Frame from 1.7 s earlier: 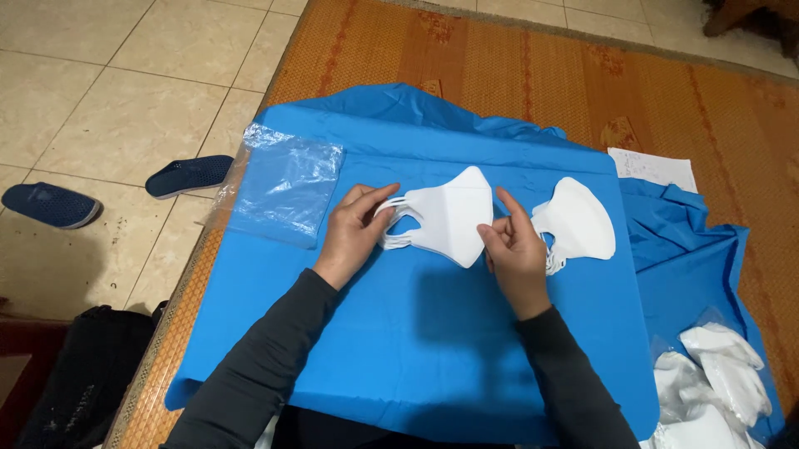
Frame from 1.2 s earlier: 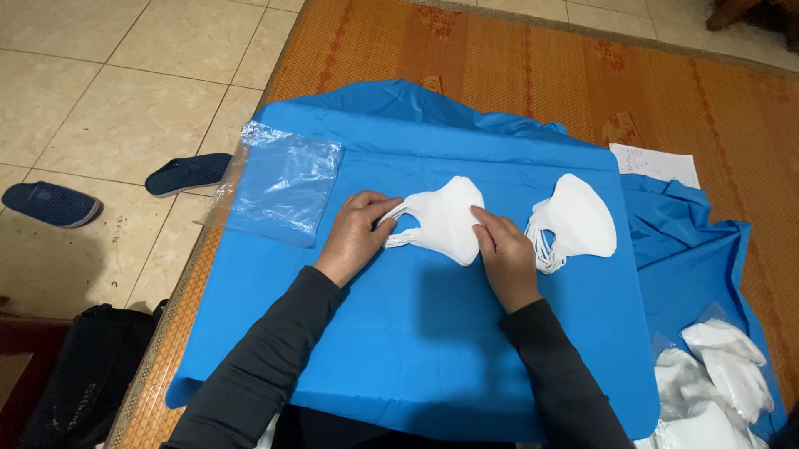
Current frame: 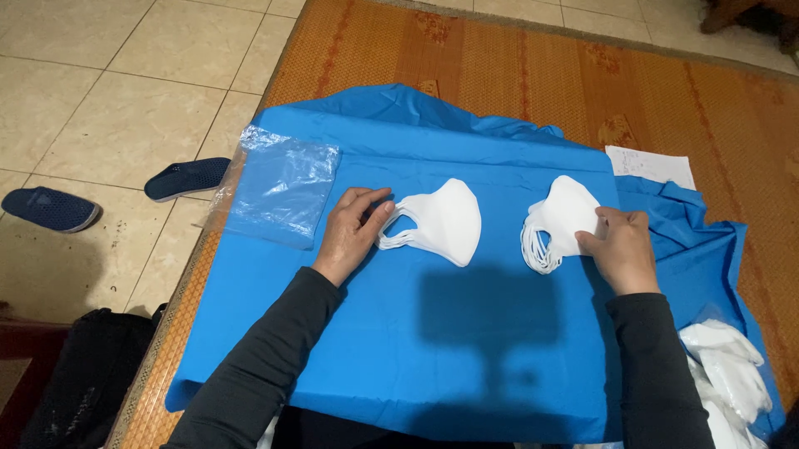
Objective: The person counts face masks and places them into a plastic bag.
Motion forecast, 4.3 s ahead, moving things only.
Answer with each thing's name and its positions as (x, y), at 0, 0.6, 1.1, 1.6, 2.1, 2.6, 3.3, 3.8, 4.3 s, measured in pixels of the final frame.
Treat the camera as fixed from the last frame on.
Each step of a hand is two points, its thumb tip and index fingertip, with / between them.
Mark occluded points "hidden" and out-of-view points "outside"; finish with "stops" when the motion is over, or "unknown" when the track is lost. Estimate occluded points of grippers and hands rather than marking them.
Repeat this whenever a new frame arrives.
white face mask: (571, 215) (569, 214) (570, 215) (460, 208) (446, 216) stops
left hand: (391, 206)/(390, 193) (395, 209)/(393, 195) (399, 209)/(395, 191) (410, 230)/(409, 182) (394, 216)/(397, 193) (392, 222)/(398, 203) (392, 207)/(392, 196) (393, 209)/(393, 198) (396, 212)/(394, 198)
right hand: (577, 237)/(600, 212) (577, 240)/(597, 202) (589, 234)/(600, 214) (498, 224)/(492, 203) (475, 229)/(478, 201) (473, 232)/(466, 214) (572, 239)/(606, 210) (573, 239)/(605, 205) (603, 213)/(610, 205)

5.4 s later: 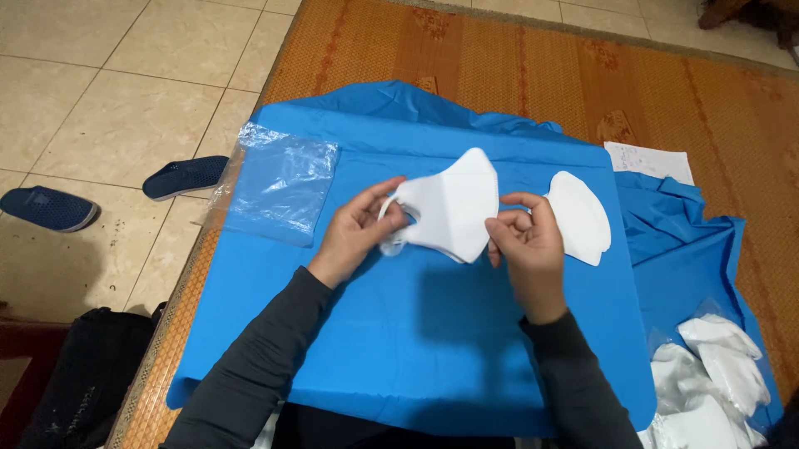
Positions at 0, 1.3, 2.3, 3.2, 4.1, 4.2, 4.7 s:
white face mask: (579, 217) (579, 217) (572, 218) (453, 210) (447, 217) stops
left hand: (399, 220)/(404, 182) (392, 205)/(388, 191) (386, 199)/(387, 191) (392, 210)/(396, 187) (397, 216)/(393, 193) (397, 211)/(391, 191) (382, 194)/(390, 191)
right hand: (489, 223)/(499, 204) (524, 221)/(521, 204) (594, 228)/(603, 220) (479, 228)/(492, 191) (487, 232)/(494, 205) (516, 223)/(526, 197) (575, 236)/(607, 209)

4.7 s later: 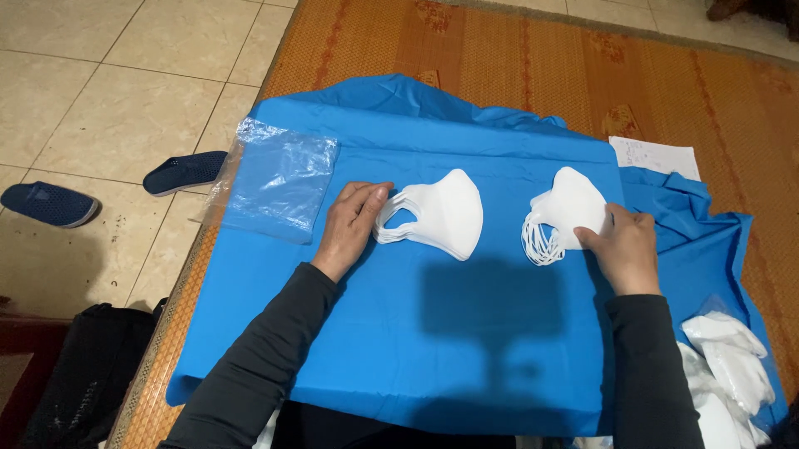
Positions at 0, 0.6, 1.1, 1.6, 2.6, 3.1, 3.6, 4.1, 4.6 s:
white face mask: (574, 208) (575, 209) (579, 211) (520, 188) (447, 213) stops
white face mask: hidden hidden hidden hidden (578, 210) (578, 210) (578, 210) (573, 209) (560, 201)
left hand: (383, 191)/(391, 188) (382, 192)/(391, 187) (388, 196)/(393, 190) (390, 216)/(392, 165) (392, 215)/(399, 189) (395, 212)/(393, 188) (395, 206)/(391, 187) (396, 206)/(393, 188) (397, 208)/(397, 184)
right hand: (578, 234)/(610, 207) (577, 234)/(611, 209) (585, 226)/(609, 222) (559, 206)/(550, 199) (474, 229)/(479, 201) (498, 224)/(501, 203) (593, 226)/(614, 201) (583, 228)/(615, 197) (598, 207)/(605, 202)

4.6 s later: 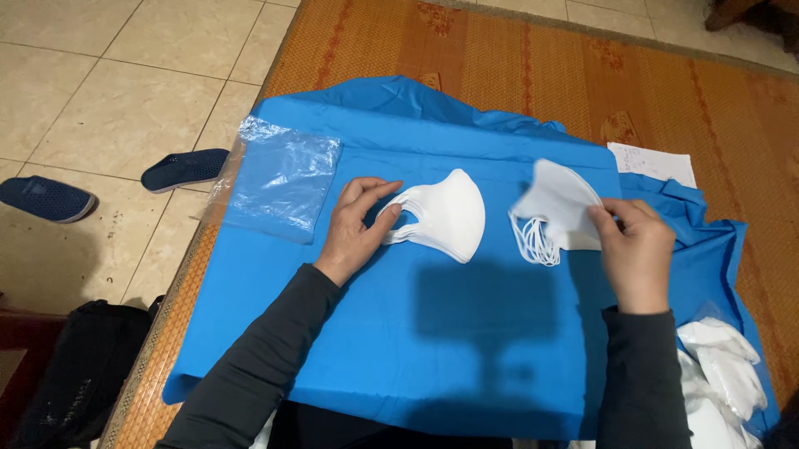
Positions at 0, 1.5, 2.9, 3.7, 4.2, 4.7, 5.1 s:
white face mask: (562, 203) (449, 215) (449, 215) (449, 215) hidden hidden hidden
white face mask: hidden (580, 214) (572, 210) (539, 199) (462, 197) (450, 213) (449, 214)
left hand: (398, 208)/(398, 185) (397, 211)/(397, 188) (396, 207)/(394, 188) (407, 217)/(409, 189) (398, 206)/(390, 161) (397, 210)/(400, 181) (394, 214)/(396, 190)
right hand: (598, 209)/(606, 205) (489, 227)/(491, 204) (578, 231)/(605, 205) (558, 214)/(559, 183) (491, 214)/(491, 189) (472, 223)/(474, 205) (473, 226)/(474, 210)

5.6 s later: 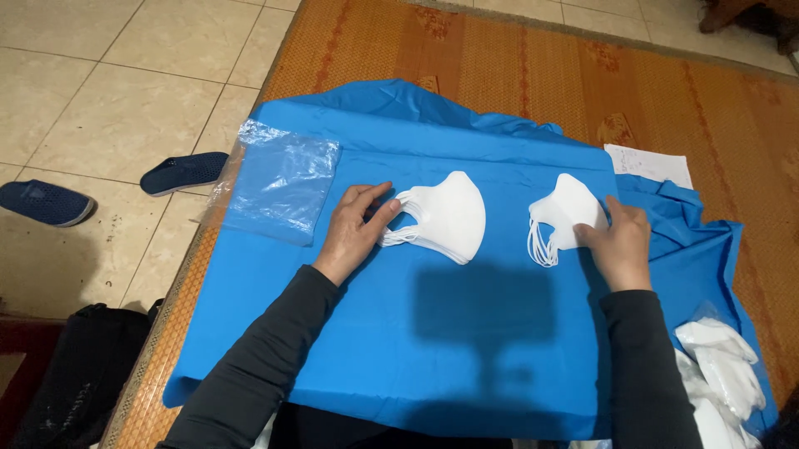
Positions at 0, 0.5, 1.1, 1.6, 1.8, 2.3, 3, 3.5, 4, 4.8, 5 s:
white face mask: (571, 211) (574, 208) (574, 209) (501, 216) (466, 203) (452, 213) (451, 216) (451, 216) (451, 216) hidden hidden
white face mask: hidden hidden hidden (578, 203) (578, 203) (578, 203) (578, 203) (578, 203) (562, 211) (452, 210) (448, 211)
left hand: (398, 205)/(391, 187) (396, 204)/(392, 187) (399, 209)/(394, 189) (397, 219)/(406, 181) (404, 229)/(402, 176) (397, 211)/(401, 187) (401, 215)/(392, 185) (397, 209)/(388, 183) (402, 214)/(395, 180) (395, 209)/(397, 181) (394, 212)/(399, 188)
right hand: (577, 230)/(610, 197) (577, 234)/(610, 194) (583, 231)/(608, 190) (550, 220)/(546, 208) (502, 221)/(508, 183) (480, 228)/(489, 194) (555, 210)/(562, 190) (573, 225)/(610, 186) (601, 212)/(605, 201) (483, 222)/(494, 194) (479, 223)/(482, 198)

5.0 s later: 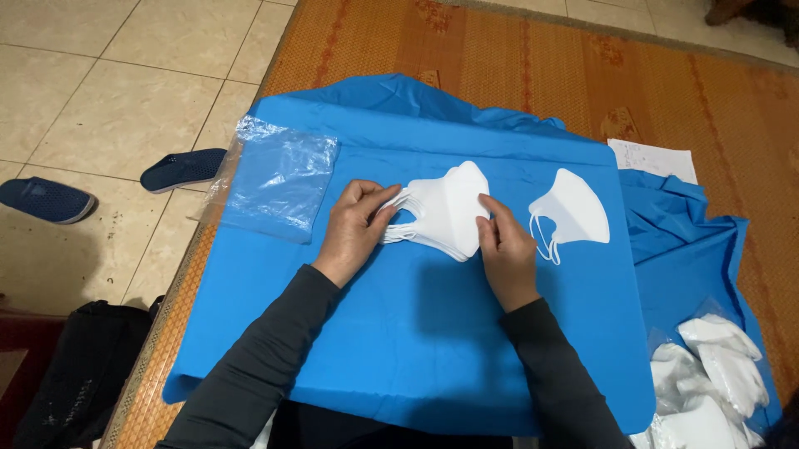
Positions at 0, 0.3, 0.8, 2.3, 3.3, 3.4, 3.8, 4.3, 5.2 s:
white face mask: (574, 208) (574, 208) (574, 208) (461, 200) hidden hidden hidden hidden hidden
stack of white face masks: hidden hidden hidden (450, 233) (455, 218) (455, 218) (456, 220) (446, 268) (429, 279)
left hand: (395, 210)/(400, 186) (392, 214)/(400, 189) (396, 206)/(390, 180) (392, 197)/(391, 170) (443, 198)/(422, 171) (458, 203)/(433, 180) (460, 215)/(439, 194) (439, 290)/(447, 258) (428, 296)/(429, 262)
right hand: (480, 221)/(484, 196) (477, 221)/(475, 204) (582, 205)/(590, 191) (492, 217)/(507, 181) (472, 231)/(501, 198) (471, 231)/(501, 198) (470, 232)/(501, 198) (452, 296)/(474, 241) (442, 315)/(479, 249)

